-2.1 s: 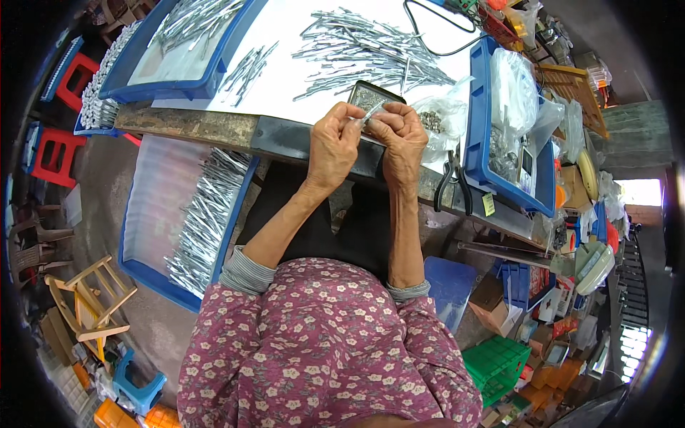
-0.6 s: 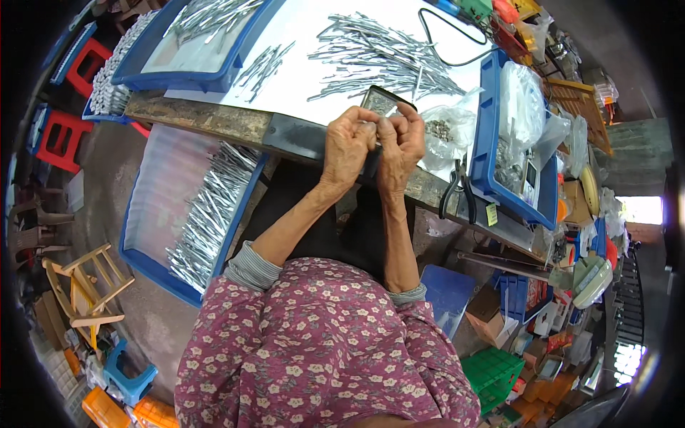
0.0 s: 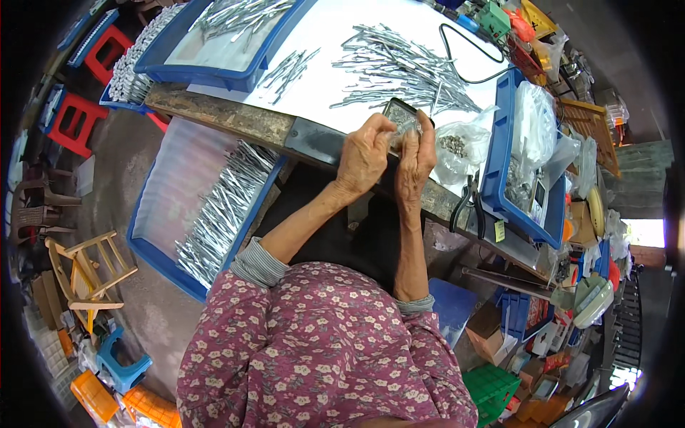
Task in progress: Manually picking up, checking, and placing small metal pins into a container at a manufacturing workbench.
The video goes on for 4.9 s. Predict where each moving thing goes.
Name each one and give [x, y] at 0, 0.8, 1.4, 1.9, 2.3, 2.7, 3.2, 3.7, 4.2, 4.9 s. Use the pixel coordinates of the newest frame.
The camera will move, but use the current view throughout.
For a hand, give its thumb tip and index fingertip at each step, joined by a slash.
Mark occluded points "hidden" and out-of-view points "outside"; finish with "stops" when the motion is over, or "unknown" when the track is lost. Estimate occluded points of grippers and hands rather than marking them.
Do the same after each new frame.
slim silver metal pin: [400, 128] [298, 55] [297, 75] stops
slim silver metal pin: hidden hidden hidden hidden hidden [376, 109] [385, 108] [399, 110] [406, 113] [400, 110]
left hand: [387, 130]/[388, 130] [312, 79]/[317, 75] [343, 111]/[341, 107] [344, 112]/[347, 105] [343, 109]/[345, 100] [365, 115]/[370, 110] [372, 118]/[377, 113] [396, 119]/[398, 113] [408, 123]/[409, 112] [395, 122]/[399, 116]
right hand: [414, 130]/[416, 117] [406, 142]/[413, 131] [409, 136]/[408, 129] [398, 128]/[402, 124] [398, 134]/[404, 131] [402, 132]/[408, 131] [401, 128]/[408, 128] [410, 125]/[408, 129] stops

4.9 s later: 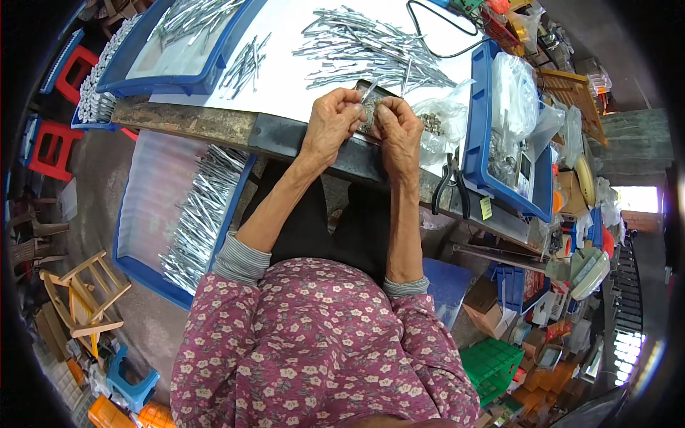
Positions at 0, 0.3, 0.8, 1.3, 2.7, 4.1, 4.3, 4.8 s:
slim silver metal pin: [367, 93] [371, 97] [375, 101] [375, 105] [376, 111] stops
left hand: [362, 106]/[366, 99] [363, 110]/[365, 105] [360, 114]/[362, 110] [361, 110]/[360, 109] [364, 118]/[365, 118] stops

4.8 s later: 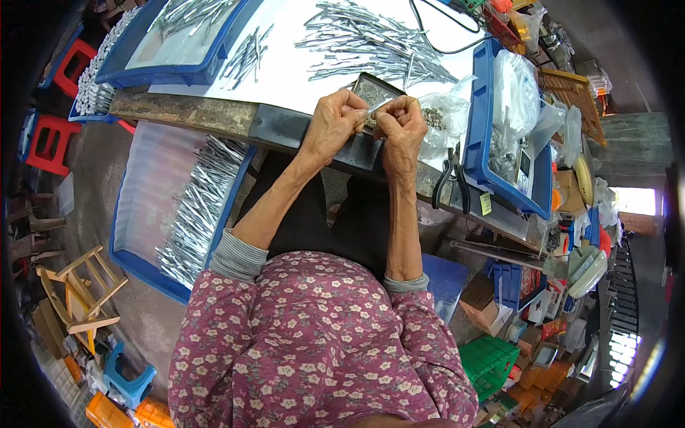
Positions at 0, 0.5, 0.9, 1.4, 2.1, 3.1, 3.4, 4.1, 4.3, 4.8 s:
right hand: [381, 113]/[391, 109] [382, 114]/[392, 110] [383, 114]/[392, 111] [382, 115]/[391, 112] [390, 113]/[397, 104] [428, 117]/[430, 115] [429, 115]/[432, 116] [431, 117]/[433, 118] [441, 118]/[443, 119] [385, 117]/[390, 113]

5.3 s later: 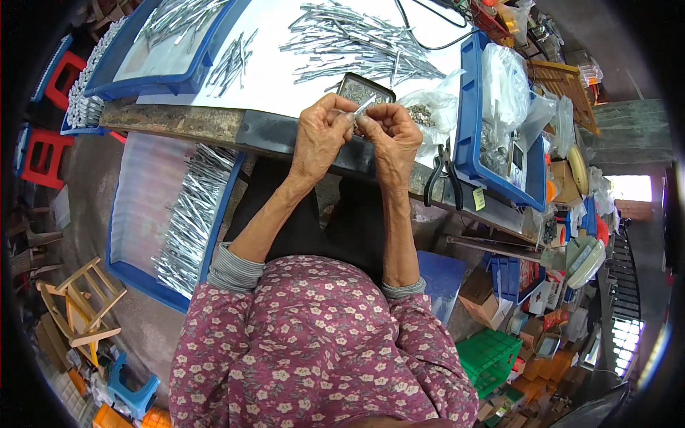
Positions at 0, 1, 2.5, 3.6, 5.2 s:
slim silver metal pin: [364, 106] [367, 111] [362, 99] [311, 81] hidden
left hand: [352, 116]/[357, 116] [355, 120]/[359, 115] [350, 109]/[353, 104] [309, 86]/[314, 80] [314, 85]/[313, 79]
right hand: [363, 119]/[370, 113] [364, 122]/[373, 116] [371, 100]/[364, 97] [372, 103]/[376, 90] [370, 113]/[369, 106]

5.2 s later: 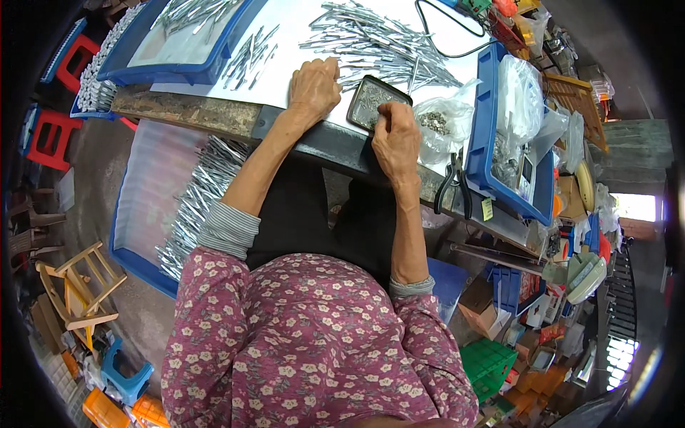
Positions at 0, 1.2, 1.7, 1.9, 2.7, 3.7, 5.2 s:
slim silver metal pin: hidden [369, 79] [386, 94] [384, 94] [384, 96] [383, 103] [386, 108]
left hand: [332, 84]/[332, 79] [364, 87]/[364, 82] [380, 100]/[380, 98] [376, 99]/[377, 96] [367, 102]/[373, 100] [366, 109]/[369, 104] [369, 119]/[376, 116]
right hand: [387, 117]/[386, 110] [383, 109]/[386, 108] [384, 113]/[389, 113] [382, 115]/[386, 113] [391, 108]/[389, 111] [389, 111]/[385, 117] [410, 101]/[403, 102]

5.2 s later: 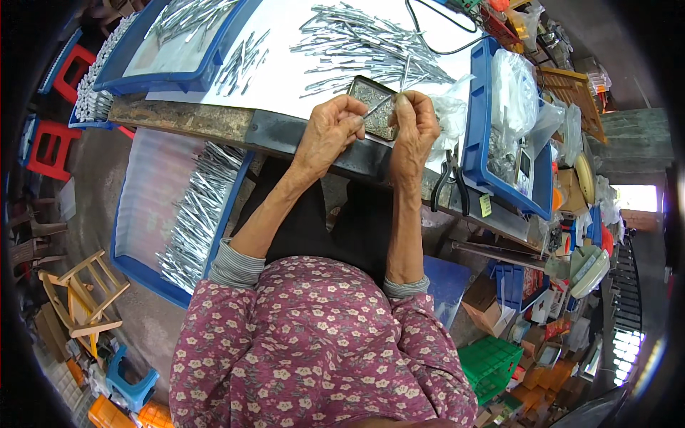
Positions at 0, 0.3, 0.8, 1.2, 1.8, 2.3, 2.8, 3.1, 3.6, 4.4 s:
left hand: [360, 120]/[367, 116] [365, 120]/[369, 116] [365, 122]/[370, 117] [368, 124]/[371, 118] [356, 120]/[362, 116] [355, 121]/[359, 117] [357, 123]/[360, 119] [357, 118]/[362, 114] [356, 117]/[360, 114] [349, 130]/[366, 115]
right hand: [401, 100]/[394, 101] [394, 95]/[391, 94] [391, 96]/[388, 96] [390, 97]/[387, 98] [375, 114]/[372, 118] [374, 117]/[370, 122] [374, 119]/[372, 124] [376, 116]/[373, 120] [375, 115]/[373, 120] [381, 118]/[379, 125]

